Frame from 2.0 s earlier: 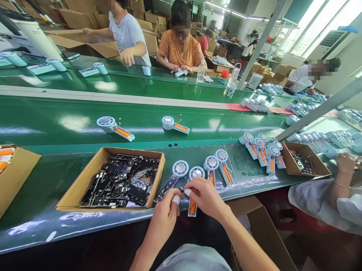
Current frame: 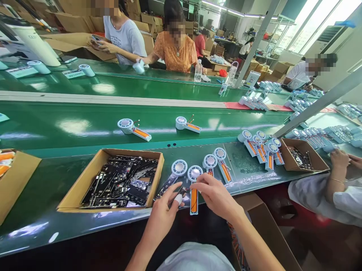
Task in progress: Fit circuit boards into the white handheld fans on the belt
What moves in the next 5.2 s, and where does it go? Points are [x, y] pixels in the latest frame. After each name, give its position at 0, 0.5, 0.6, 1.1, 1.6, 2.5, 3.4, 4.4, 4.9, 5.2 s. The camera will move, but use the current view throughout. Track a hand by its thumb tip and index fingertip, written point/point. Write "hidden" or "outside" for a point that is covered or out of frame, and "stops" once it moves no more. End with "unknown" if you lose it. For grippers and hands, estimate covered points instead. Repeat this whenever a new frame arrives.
white handheld fan: [195, 185] [195, 185] [195, 185] [195, 185] [195, 185] [195, 185] [189, 185] [186, 188] [192, 181] [190, 181]
black circuit board: [180, 193] [178, 192] [179, 191] [183, 191] [181, 194] [189, 189] [210, 187] [197, 199] [195, 193] [191, 194]
left hand: [180, 197]/[183, 184] [174, 198]/[189, 188] [173, 200]/[188, 189] [178, 197]/[185, 186] [181, 196]/[186, 188] [185, 195]/[193, 188] [189, 187]/[189, 183] [184, 193]/[184, 187] [189, 190]/[187, 178] unknown
right hand: [200, 189]/[186, 189] [192, 185]/[187, 183] [191, 186]/[186, 183] [195, 192]/[184, 187] [193, 188]/[186, 188] [192, 186]/[188, 187] [207, 188]/[205, 186] [193, 204]/[195, 204] [197, 202]/[195, 181] [197, 207]/[191, 182]

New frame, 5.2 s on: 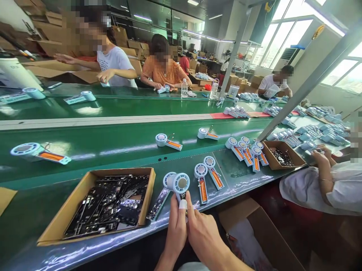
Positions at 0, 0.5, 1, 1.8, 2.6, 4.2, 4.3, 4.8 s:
white handheld fan: [181, 191] [171, 194] [174, 192] hidden [178, 190] [173, 130] stops
black circuit board: [184, 205] [179, 207] [183, 207] [184, 206] [181, 206] [178, 133] stops
white handheld fan: [167, 142] [167, 142] [167, 142] [167, 142] [167, 142] [167, 142] [167, 142] [203, 129]
white handheld fan: [206, 135] [206, 135] [206, 135] [206, 135] [206, 135] [206, 135] [205, 132] [202, 125]
white handheld fan: [38, 154] [38, 154] [38, 154] [38, 154] [38, 154] [38, 154] [38, 154] [120, 151]
right hand: [191, 218]/[183, 192] [186, 214]/[181, 193] [187, 210]/[183, 199] [194, 216]/[188, 195] [190, 213]/[183, 190] [203, 124]/[206, 119] unknown

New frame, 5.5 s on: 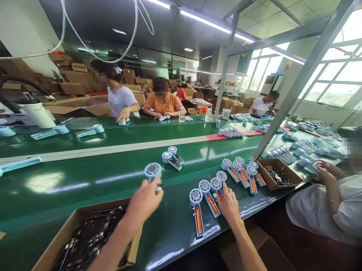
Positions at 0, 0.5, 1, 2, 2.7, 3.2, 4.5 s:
white handheld fan: [218, 190] [214, 197] stops
white handheld fan: [153, 178] [180, 215] [179, 213] [179, 213] [177, 210] [167, 222] [157, 222]
left hand: [155, 189]/[158, 186] [155, 232]/[163, 217] [126, 214]/[127, 214] [125, 214]/[129, 219] unknown
right hand: [219, 194]/[222, 182] [186, 223]/[187, 204] [191, 227]/[179, 212] [191, 231]/[182, 215] [182, 218]/[178, 222] [177, 233]/[169, 228] [172, 235]/[163, 238]

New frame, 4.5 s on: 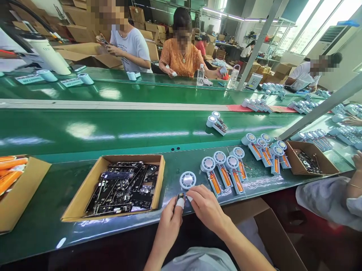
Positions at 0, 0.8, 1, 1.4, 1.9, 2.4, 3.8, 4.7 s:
black circuit board: hidden [183, 199] [183, 198] [178, 198] [174, 198] [177, 196] [180, 197] [180, 200]
right hand: [192, 196]/[183, 196] [191, 197]/[187, 204] [191, 197]/[185, 197] [203, 193]/[194, 188] [194, 188]/[188, 188] [192, 199]/[183, 203] [188, 195]/[184, 199] [190, 194]/[185, 198]

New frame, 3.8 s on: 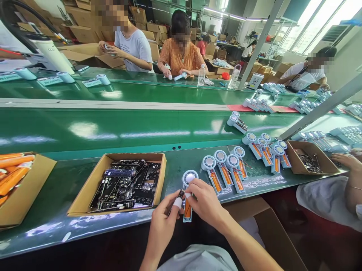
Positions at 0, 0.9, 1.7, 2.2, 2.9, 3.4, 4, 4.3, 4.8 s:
black circuit board: [181, 195] [181, 197] [179, 196] [181, 194] [183, 196] [186, 196] [210, 201] [208, 189] [198, 203]
left hand: [179, 200]/[181, 192] [181, 202]/[186, 193] [176, 201]/[180, 187] [174, 204]/[186, 190] [179, 203]/[185, 194] [182, 202]/[189, 193] [193, 193]/[193, 191] [187, 191]/[189, 191] [186, 194]/[190, 188]
right hand: [189, 193]/[185, 196] [190, 192]/[186, 195] [200, 195]/[191, 193] [188, 193]/[185, 192] [190, 194]/[184, 194] [189, 190]/[186, 191] [201, 197]/[201, 187] [205, 192]/[201, 187] [191, 202]/[200, 218]

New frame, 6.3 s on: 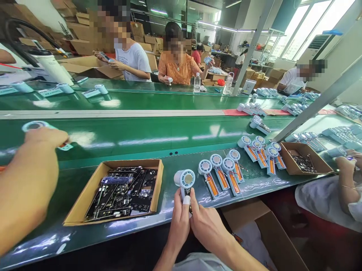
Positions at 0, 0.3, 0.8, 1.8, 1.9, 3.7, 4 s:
white handheld fan: [186, 188] [185, 188] [185, 183] [183, 175] stops
black circuit board: [189, 202] [188, 203] [186, 191] [193, 187] stops
white handheld fan: [208, 175] [208, 175] [208, 175] [209, 174] [208, 174] [198, 195] [198, 195]
black circuit board: hidden hidden hidden [141, 172] [185, 191] hidden hidden
left hand: [184, 196]/[184, 188] [186, 197]/[184, 188] [186, 191]/[190, 186] [138, 178]/[135, 178] [183, 192]/[178, 190] unknown
right hand: [197, 215]/[186, 192] [193, 214]/[186, 189] [192, 202]/[187, 183] [217, 182]/[209, 178] [211, 180]/[206, 181] [196, 200]/[188, 202] [195, 202]/[188, 203]

